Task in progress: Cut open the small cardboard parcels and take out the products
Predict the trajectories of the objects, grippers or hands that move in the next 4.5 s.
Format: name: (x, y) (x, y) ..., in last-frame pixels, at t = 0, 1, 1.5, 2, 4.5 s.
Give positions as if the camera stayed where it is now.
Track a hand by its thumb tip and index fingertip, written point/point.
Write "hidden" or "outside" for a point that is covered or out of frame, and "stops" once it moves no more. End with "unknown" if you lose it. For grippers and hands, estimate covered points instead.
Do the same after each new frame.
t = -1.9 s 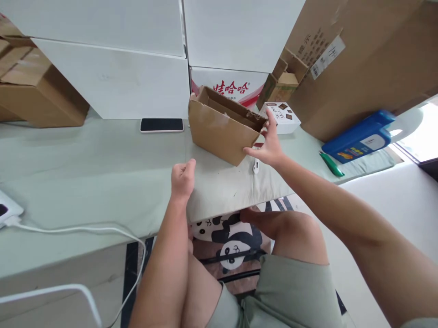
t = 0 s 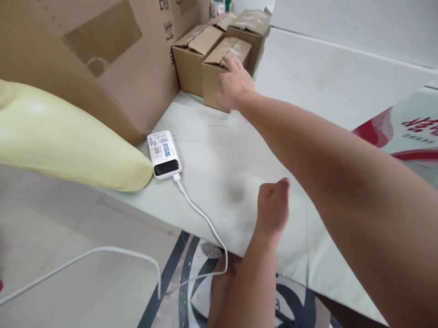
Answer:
small taped cardboard parcel: (224, 73) (231, 83) (332, 199) outside outside
white utility knife: hidden hidden hidden (418, 230) outside
left hand: (289, 175)/(269, 199) (284, 182)/(273, 202) (261, 176)/(256, 184) (362, 204)/(333, 192) outside/(429, 272)
right hand: (217, 93)/(215, 83) (239, 104)/(228, 83) (403, 232)/(425, 208) (394, 247)/(382, 229) unknown

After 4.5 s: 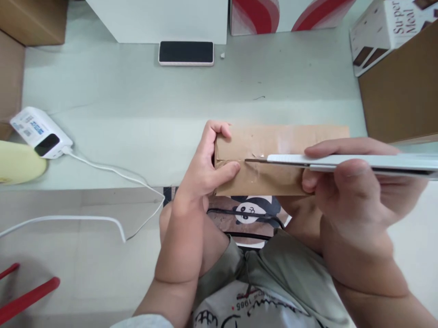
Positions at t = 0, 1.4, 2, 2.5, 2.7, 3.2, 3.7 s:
white utility knife: (356, 164) hidden (411, 132) (404, 126) (405, 124) (397, 104) (411, 107)
left hand: (252, 168)/(227, 139) (234, 159)/(223, 135) (236, 155)/(222, 134) (234, 160)/(222, 134) (234, 159)/(222, 133) stops

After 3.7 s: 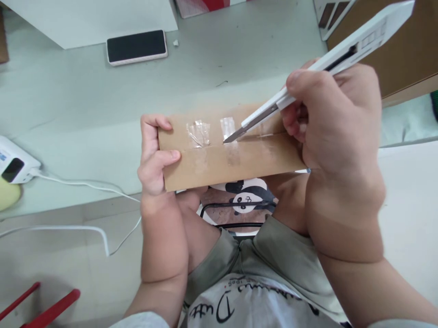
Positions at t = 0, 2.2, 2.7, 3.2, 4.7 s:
small taped cardboard parcel: (229, 147) (226, 149) (232, 153) (217, 141) (228, 171)
white utility knife: (322, 70) (280, 98) stops
left hand: (183, 156)/(165, 130) (164, 142)/(162, 154) (118, 148)/(170, 168) (116, 141)/(135, 161) (143, 198)/(162, 190)
right hand: (281, 86)/(292, 108) (297, 106)/(290, 117) unknown

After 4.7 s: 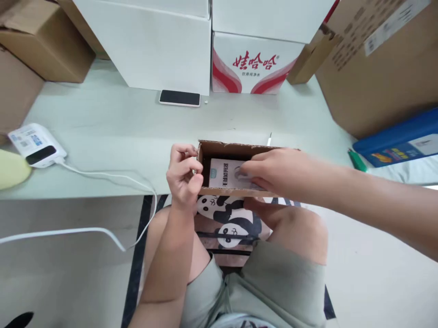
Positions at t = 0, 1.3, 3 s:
small taped cardboard parcel: (245, 169) (250, 173) (210, 135)
white and teal earphone box: hidden (231, 168) (367, 156)
left hand: (202, 172)/(198, 179) (194, 179)/(195, 182) (163, 116)/(166, 138)

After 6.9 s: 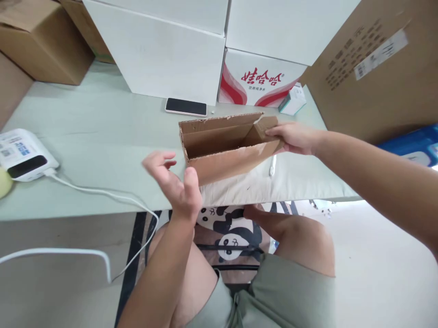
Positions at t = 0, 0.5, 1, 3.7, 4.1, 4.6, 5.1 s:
small taped cardboard parcel: (229, 148) (231, 153) (325, 113) hidden (305, 91) stops
small taped cardboard parcel with gapped seam: (45, 42) (45, 42) (45, 42) (44, 50) (110, 113) (220, 150) (244, 151)
left hand: (192, 173)/(177, 160) (184, 148)/(188, 133) (214, 135)/(215, 135) (111, 141)/(134, 146) (53, 174)/(68, 169) (168, 136)/(170, 126) (227, 147)/(215, 129)
right hand: (258, 133)/(258, 132) (250, 187)/(270, 146) (307, 132)/(351, 128) (46, 70)/(29, 49) (143, 127)/(126, 106) (258, 154)/(247, 142) (293, 156)/(277, 151)

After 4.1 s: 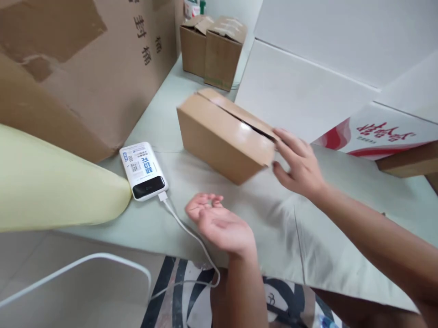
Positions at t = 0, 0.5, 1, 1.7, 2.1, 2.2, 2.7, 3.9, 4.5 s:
white utility knife: (392, 224) (392, 224) (392, 224) (416, 218) outside outside outside outside (416, 225)
small taped cardboard parcel with gapped seam: (226, 135) outside outside outside hidden hidden hidden hidden outside
left hand: (200, 207)/(209, 202) (357, 207)/(320, 178) (397, 226)/(371, 192) (414, 256)/(375, 214) outside/(401, 239) outside/(404, 238) outside/(405, 239) outside/(401, 237) (430, 251)/(401, 249)
right hand: (272, 164)/(261, 138) (426, 242)/(375, 205) outside/(418, 230) (415, 232)/(423, 214) outside unknown

